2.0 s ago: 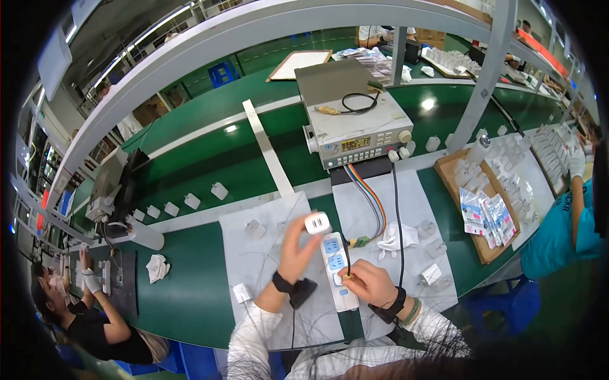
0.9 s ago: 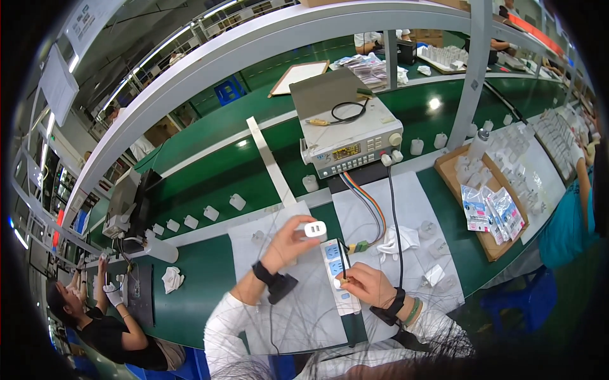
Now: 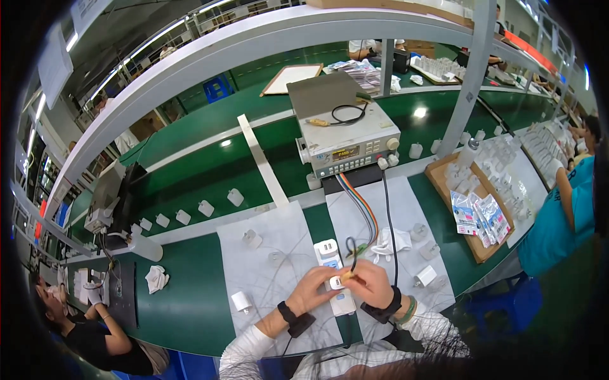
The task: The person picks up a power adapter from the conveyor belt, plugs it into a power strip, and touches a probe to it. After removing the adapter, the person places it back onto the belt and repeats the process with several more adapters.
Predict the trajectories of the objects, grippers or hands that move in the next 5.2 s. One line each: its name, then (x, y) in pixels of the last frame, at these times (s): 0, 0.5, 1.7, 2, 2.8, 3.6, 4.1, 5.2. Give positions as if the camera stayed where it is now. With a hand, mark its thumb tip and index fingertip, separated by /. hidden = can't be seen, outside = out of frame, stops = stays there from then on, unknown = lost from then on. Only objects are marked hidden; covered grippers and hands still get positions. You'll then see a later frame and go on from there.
white USB power adapter: (337, 282) (342, 283) (310, 182) (310, 182) hidden hidden hidden hidden
white USB power adapter: (327, 248) (327, 248) (327, 248) (327, 248) (325, 249) (331, 246) (299, 183) (315, 183)
white USB power adapter: (235, 197) (235, 197) (262, 188) (322, 266) (337, 282) stops
white USB power adapter: (206, 208) (206, 208) (206, 208) (206, 208) (206, 208) (206, 208) (206, 208) (322, 237)
black probe cable with yellow plug: (348, 275) (337, 240) (331, 246) (327, 242) (329, 244) (349, 273) (343, 280) (342, 278)
left hand: (339, 292)/(340, 272) (341, 293)/(342, 275) (258, 198)/(258, 183) (321, 278)/(317, 260) (326, 262)/(320, 243) (331, 259)/(327, 241) (298, 192)/(298, 177) (327, 247)/(322, 233)
right hand: (344, 280)/(343, 271) (335, 247)/(332, 238) (330, 254)/(330, 244) (328, 250)/(329, 241) (329, 251)/(329, 242) (348, 277)/(345, 272) (340, 288)/(339, 278) (340, 287)/(337, 276)

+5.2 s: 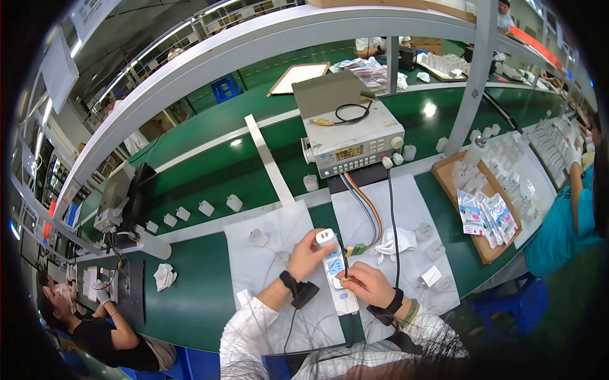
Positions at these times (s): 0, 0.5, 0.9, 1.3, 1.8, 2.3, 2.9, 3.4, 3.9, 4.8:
white USB power adapter: (339, 281) (339, 281) (339, 281) (344, 282) (301, 187) (314, 179) (314, 179) (314, 179) (314, 179) hidden
white USB power adapter: (324, 237) (331, 247) (329, 247) (329, 247) (329, 247) (329, 247) (329, 247) (329, 247) (329, 246) hidden
white USB power adapter: (234, 202) (234, 202) (234, 202) (234, 202) (234, 202) (277, 233) (318, 259) (343, 282) stops
black probe cable with yellow plug: (345, 277) (345, 275) (346, 275) (343, 234) (336, 244) (337, 247) (334, 242) (339, 244) (344, 247) (345, 283)
left hand: (332, 246)/(326, 232) (334, 254)/(328, 239) (337, 278)/(333, 257) (346, 290)/(349, 271) (304, 197)/(306, 180) (267, 195)/(267, 193) (315, 270)/(314, 249) (341, 289)/(345, 272) (335, 258)/(333, 240) (304, 187)/(303, 180)
right hand: (344, 286)/(341, 275) (343, 283)/(340, 273) (346, 281)/(343, 274) (343, 242)/(338, 236) (335, 249)/(333, 240) stops

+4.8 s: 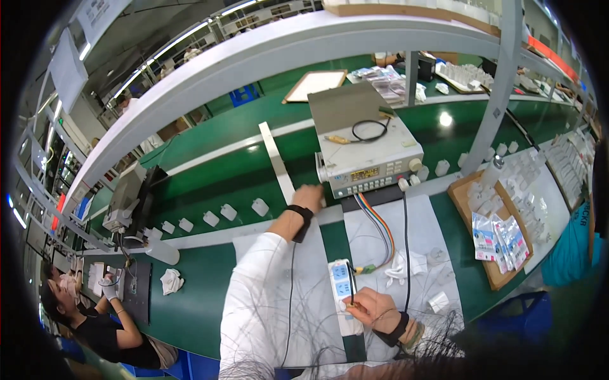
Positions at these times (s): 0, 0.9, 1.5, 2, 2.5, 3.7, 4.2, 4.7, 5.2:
white USB power adapter: (344, 304) (344, 304) (344, 304) (352, 301) (321, 233) (333, 197) (333, 197) hidden hidden
white USB power adapter: (260, 206) (333, 255) (339, 267) (339, 267) (339, 267) (339, 267) (339, 267) (340, 266) (325, 238)
white USB power adapter: (228, 212) (228, 212) (228, 212) (228, 212) (228, 212) (336, 285) (346, 304) stops
black probe cable with yellow plug: (352, 303) (355, 298) (355, 297) (358, 267) (352, 261) (347, 259) (344, 261) (355, 277) (357, 299)
left hand: (318, 200)/(317, 193) (337, 263)/(333, 243) (342, 290)/(338, 273) (354, 309)/(357, 291) (324, 245)/(324, 220) (334, 294)/(334, 273) (343, 302)/(345, 281) (343, 275)/(341, 258) (333, 247)/(331, 225)
right hand: (346, 311)/(348, 301) (352, 307)/(350, 296) (352, 305)/(351, 294) (354, 276)/(351, 270) (347, 268)/(346, 258) (345, 268)/(344, 257) (343, 267)/(343, 256) (352, 286)/(351, 277) (353, 305)/(354, 296)

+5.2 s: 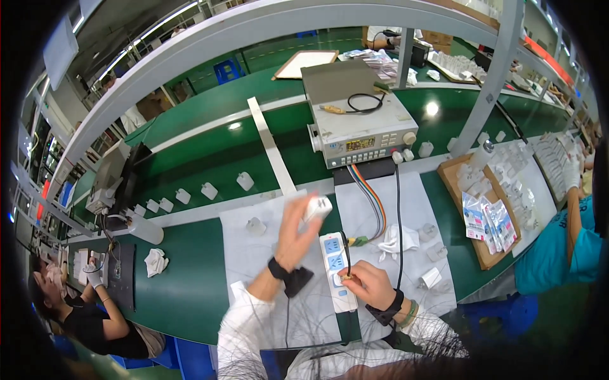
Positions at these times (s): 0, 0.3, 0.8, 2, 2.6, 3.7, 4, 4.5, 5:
white USB power adapter: (319, 206) (307, 172) (318, 170) (318, 170) hidden hidden hidden hidden hidden
white USB power adapter: (339, 278) (339, 278) (339, 278) (336, 280) (341, 280) (322, 171) stops
white USB power adapter: (245, 180) (245, 180) (245, 180) (245, 180) (245, 180) (245, 180) (245, 180) (245, 180) (337, 249)
white USB power adapter: (209, 191) (209, 191) (209, 191) (209, 191) (209, 191) (271, 212) (288, 217) (335, 276) (339, 280)
black probe cable with yellow plug: (347, 275) (343, 280) (342, 280) (345, 275) (342, 232) (331, 243) (335, 237) stops
left hand: (320, 222)/(318, 199) (302, 177)/(306, 164) (249, 180)/(249, 175) (337, 288)/(337, 269) (342, 289)/(345, 271) (234, 187)/(237, 181) (296, 232)/(293, 212) (338, 286)/(330, 264) (329, 256)/(323, 233)
right hand: (343, 283)/(343, 273) (340, 287)/(339, 277) (340, 288)/(337, 277) (343, 282)/(342, 275) (339, 240)/(337, 233) (329, 250)/(325, 240) (335, 244)/(331, 234) stops

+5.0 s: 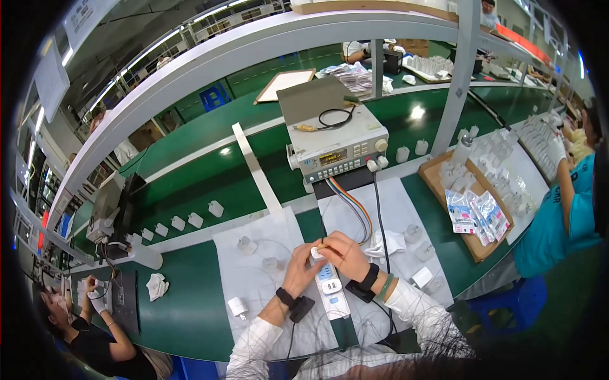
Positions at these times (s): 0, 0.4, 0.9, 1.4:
white USB power adapter: (317, 253) (321, 249) (305, 236) (295, 190)
black probe cable with yellow plug: (323, 245) (340, 277) (337, 281) (337, 286)
left hand: (322, 264)/(314, 243) (326, 261)/(322, 245) (314, 248)/(309, 229) (285, 189)/(287, 184)
right hand: (323, 251)/(319, 242) (340, 282)/(334, 275) (336, 287)/(333, 277) (335, 294)/(330, 284)

